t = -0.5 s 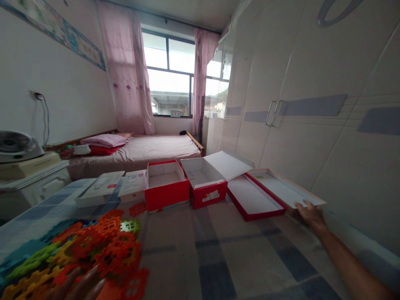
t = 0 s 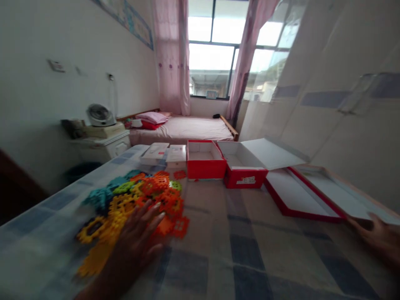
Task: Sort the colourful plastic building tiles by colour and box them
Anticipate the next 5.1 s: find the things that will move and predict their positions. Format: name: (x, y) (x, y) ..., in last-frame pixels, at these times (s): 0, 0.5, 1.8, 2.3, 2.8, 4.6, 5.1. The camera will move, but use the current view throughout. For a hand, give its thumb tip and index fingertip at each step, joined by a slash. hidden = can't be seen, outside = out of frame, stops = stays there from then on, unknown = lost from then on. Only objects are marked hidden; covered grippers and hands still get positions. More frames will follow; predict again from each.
shallow beige box lid: (341, 195) (331, 195) stops
pile of colourful plastic tiles: (134, 210) (136, 210) (162, 208) (167, 208) (158, 212) (158, 213) (166, 214)
left hand: (159, 243)/(164, 218) (106, 223)/(97, 204) (183, 173)/(181, 174) (185, 182)/(187, 177) (196, 191)/(202, 188) (211, 209)/(208, 193) (157, 169)/(147, 166)

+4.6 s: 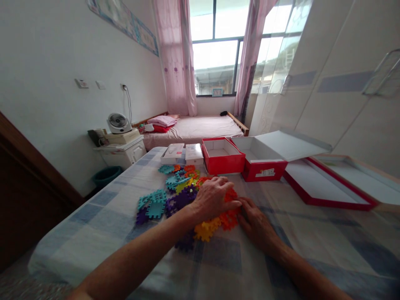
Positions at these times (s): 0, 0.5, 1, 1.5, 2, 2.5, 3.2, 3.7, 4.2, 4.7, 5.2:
pile of colourful plastic tiles: (188, 204) (192, 206) (195, 205) (197, 208) (201, 212) (202, 213) (203, 214) (202, 214) (203, 218) (200, 212) (205, 214)
left hand: (237, 199)/(232, 185) (178, 166)/(168, 165) (194, 175)/(191, 172) (210, 178)/(209, 171) (212, 176)/(214, 175) unknown
right hand: (240, 213)/(233, 200) (241, 213)/(233, 200) (241, 214)/(233, 200) (241, 214)/(232, 200) (247, 211)/(242, 202) (252, 213)/(246, 201) (252, 211)/(244, 198) (254, 208)/(253, 192) (253, 208)/(252, 192) (252, 207)/(250, 192) (252, 207)/(249, 194)

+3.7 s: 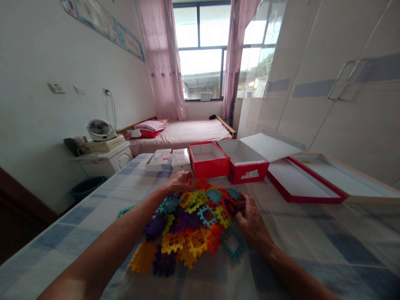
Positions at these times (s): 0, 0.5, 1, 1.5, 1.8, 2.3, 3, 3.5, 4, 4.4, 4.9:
pile of colourful plastic tiles: (189, 223) (189, 227) (186, 221) (191, 222) (194, 221) (194, 226) (195, 219) stops
solid yellow square tile: (143, 257) (143, 257) (143, 257) (143, 257) (143, 257) (143, 257) (145, 247) (156, 228) (154, 212) (195, 228) (206, 241)
left hand: (192, 187)/(192, 181) (203, 206)/(203, 186) (144, 227)/(136, 200) (172, 221)/(171, 203) (174, 209)/(173, 201) (220, 206)/(218, 187) (152, 262)/(162, 220) (160, 233)/(166, 217) (167, 219)/(164, 203) (210, 248)/(210, 209) (183, 191)/(179, 183)
right hand: (240, 211)/(239, 194) (239, 211)/(237, 195) (238, 210)/(236, 195) (238, 210)/(235, 197) (238, 210)/(235, 197) (239, 210)/(235, 197) (242, 200)/(239, 194) (250, 194)/(247, 190) (228, 220)/(223, 205) (226, 222)/(222, 202) (225, 220)/(221, 202)

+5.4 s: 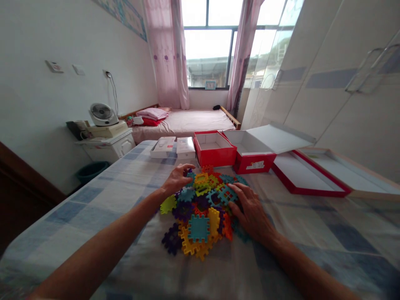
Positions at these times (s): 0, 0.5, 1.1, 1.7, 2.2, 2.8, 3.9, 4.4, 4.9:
pile of colourful plastic tiles: (201, 208) (203, 210) (210, 206) (211, 205) (214, 209) (217, 208) (219, 209) (217, 208) (214, 205)
solid yellow square tile: (214, 222) (214, 222) (223, 208) (228, 210) (235, 213) (235, 213) (235, 213) (242, 246) (250, 247)
solid teal square tile: (199, 227) (199, 227) (199, 227) (199, 227) (199, 227) (212, 225) (219, 247) (219, 247) (230, 212)
left hand: (191, 179)/(195, 169) (191, 222)/(193, 183) (197, 230)/(201, 197) (197, 198)/(199, 180) (216, 173)/(213, 170) (219, 225)/(223, 214) (181, 165)/(187, 171) stops
right hand: (232, 202)/(229, 186) (235, 202)/(234, 184) (225, 218)/(223, 203) (218, 201)/(219, 183) (246, 189)/(243, 183) (241, 209)/(236, 198) (264, 185)/(257, 183) (236, 244)/(228, 217) (235, 218)/(228, 206)

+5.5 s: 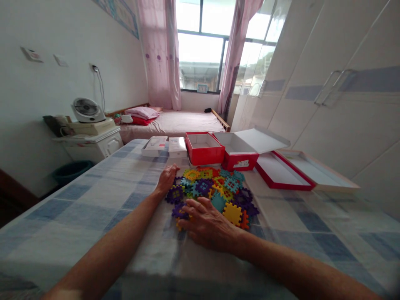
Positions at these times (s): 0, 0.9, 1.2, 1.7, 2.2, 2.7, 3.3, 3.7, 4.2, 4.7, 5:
stack of teal plastic tiles: (234, 178) (234, 178) (234, 178) (234, 178) (234, 178) (234, 178) (239, 179) (245, 181) (224, 177) (231, 174) (245, 187)
right hand: (188, 234)/(179, 226) (237, 178)/(232, 175) (244, 178)/(239, 183) (241, 184)/(243, 192) (246, 181)/(243, 184) (239, 192)/(237, 191) (237, 179)/(235, 174) (245, 178)/(242, 178) (222, 176)/(224, 175) (230, 171)/(232, 165) (244, 186)/(237, 177)

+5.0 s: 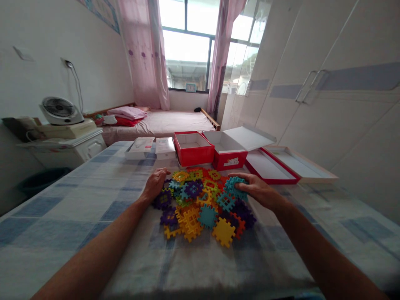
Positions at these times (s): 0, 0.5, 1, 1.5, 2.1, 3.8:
stack of teal plastic tiles: (235, 187) (228, 202) (228, 204) (214, 219) (211, 224) hidden
right hand: (234, 185)/(227, 176) (230, 201)/(224, 186) (229, 204)/(225, 196) (217, 219)/(211, 214) (215, 229)/(206, 217) unknown

